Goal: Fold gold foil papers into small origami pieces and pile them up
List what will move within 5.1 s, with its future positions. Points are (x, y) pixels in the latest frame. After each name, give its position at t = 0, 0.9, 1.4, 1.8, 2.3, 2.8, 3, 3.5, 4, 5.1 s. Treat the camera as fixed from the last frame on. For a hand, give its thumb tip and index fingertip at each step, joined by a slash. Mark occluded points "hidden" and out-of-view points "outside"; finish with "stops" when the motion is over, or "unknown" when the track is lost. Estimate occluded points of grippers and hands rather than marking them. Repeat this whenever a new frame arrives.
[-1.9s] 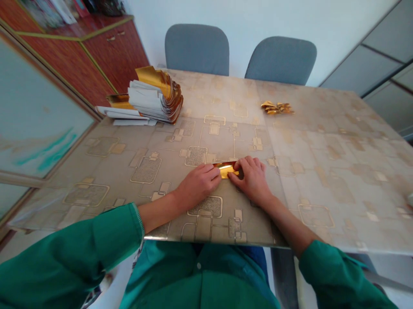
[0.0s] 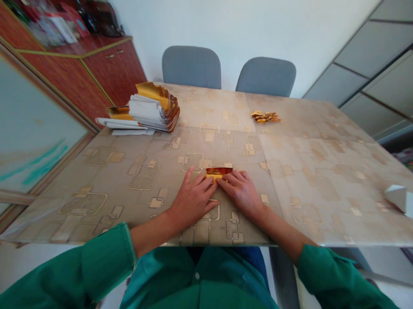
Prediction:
gold foil paper with white back: (219, 174) (218, 175) (218, 175) (222, 182) (220, 183) (220, 186) (219, 185) (222, 186) (222, 186) (220, 188)
left hand: (219, 201)/(219, 183) (213, 202)/(216, 184) (214, 185)/(217, 163) (207, 189)/(216, 175) (205, 187)/(212, 189) (213, 190)/(218, 187) (212, 190)/(217, 188) (212, 190)/(217, 187) (215, 191)/(216, 188) (214, 192)/(218, 186)
right hand: (221, 186)/(219, 182) (222, 168)/(225, 171) (226, 170)/(227, 174) (232, 188)/(227, 187) (228, 187)/(223, 187) (236, 192)/(221, 187) (235, 197)/(220, 186) (247, 194)/(232, 185) (222, 175)/(218, 166) (222, 195)/(220, 185)

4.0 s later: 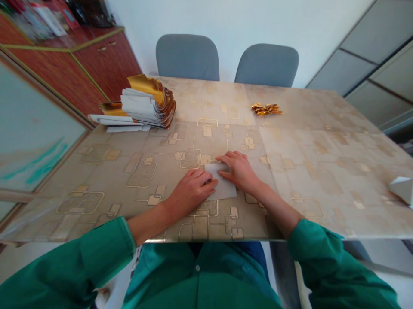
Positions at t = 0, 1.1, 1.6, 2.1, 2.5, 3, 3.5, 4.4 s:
gold foil paper with white back: (221, 181) (218, 184) (219, 184) (220, 183) (224, 189) (223, 188) (225, 189) (229, 185)
left hand: (213, 187)/(214, 184) (213, 187)/(217, 181) (212, 189)/(219, 180) (212, 188)/(217, 180) (219, 200)/(223, 190) (218, 207)/(225, 197) (221, 201)/(222, 205) (226, 195)/(225, 197)
right hand: (221, 171)/(216, 161) (221, 190)/(219, 180) (221, 188)/(220, 175) (224, 188)/(225, 176) (225, 180)/(224, 177) (223, 187)/(219, 189) (233, 186)/(223, 190) (227, 202)/(230, 200)

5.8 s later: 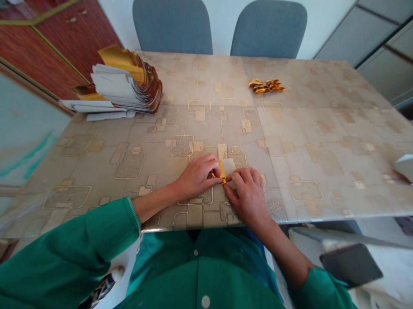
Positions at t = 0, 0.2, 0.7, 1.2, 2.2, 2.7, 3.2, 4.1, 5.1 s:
gold foil paper with white back: (224, 171) (224, 170) (222, 171) (222, 167) (219, 168) (218, 166) (218, 166) (218, 167) (216, 163)
left hand: (225, 179)/(218, 178) (224, 179)/(218, 179) (216, 179)/(217, 178) (218, 180)/(220, 178) (209, 193)/(217, 182) (208, 195)/(221, 181) (208, 195)/(220, 181) (210, 196)/(219, 180) (206, 179)/(215, 177)
right hand: (226, 184)/(228, 182) (225, 184)/(226, 181) (225, 183)/(225, 179) (228, 179)/(225, 178) (224, 176)/(226, 179) (224, 175)/(227, 178) (224, 174)/(226, 177) (225, 173)/(226, 174) (221, 176)/(214, 176)

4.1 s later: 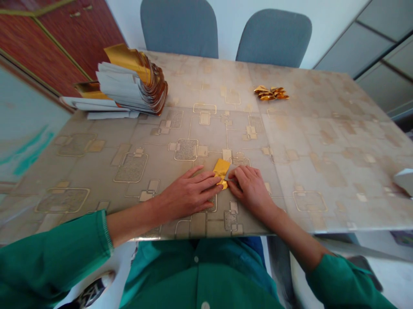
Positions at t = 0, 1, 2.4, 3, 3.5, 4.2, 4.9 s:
gold foil paper with white back: (222, 173) (220, 169) (215, 181) (216, 179) stops
left hand: (213, 203)/(223, 187) (210, 185)/(219, 184) (208, 180)/(212, 177) (215, 199)/(209, 187) (214, 190)/(208, 192) (213, 184)/(209, 186) (215, 187)/(216, 187)
right hand: (229, 179)/(230, 181) (226, 183)/(218, 183) (220, 180)/(218, 177) (218, 193)/(220, 186) (223, 193)/(224, 194) (222, 187)/(222, 190) (225, 190)/(221, 191)

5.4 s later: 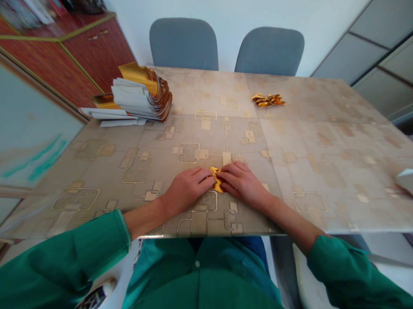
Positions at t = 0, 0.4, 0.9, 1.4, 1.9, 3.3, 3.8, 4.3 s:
left hand: (212, 184)/(213, 182) (209, 183)/(213, 182) (209, 186)/(211, 187) (208, 186)/(213, 181) (212, 191)/(214, 189) (208, 194)/(213, 194) stops
right hand: (220, 183)/(216, 178) (220, 188)/(216, 183) (219, 183)/(216, 184) (218, 183)/(214, 180) (219, 186)/(216, 181) (222, 190)/(219, 190) stops

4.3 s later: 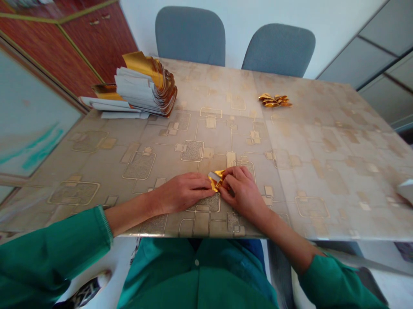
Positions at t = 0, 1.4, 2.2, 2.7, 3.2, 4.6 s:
left hand: (208, 195)/(217, 195) (212, 194)/(214, 195) (217, 193)/(223, 189) (219, 197)/(226, 190) (217, 194)/(223, 190) (211, 181)/(213, 177)
right hand: (221, 186)/(225, 191) (229, 190)/(219, 182) (225, 182)/(217, 176) (222, 180)/(215, 178) (222, 182)/(214, 175) (224, 177)/(224, 180)

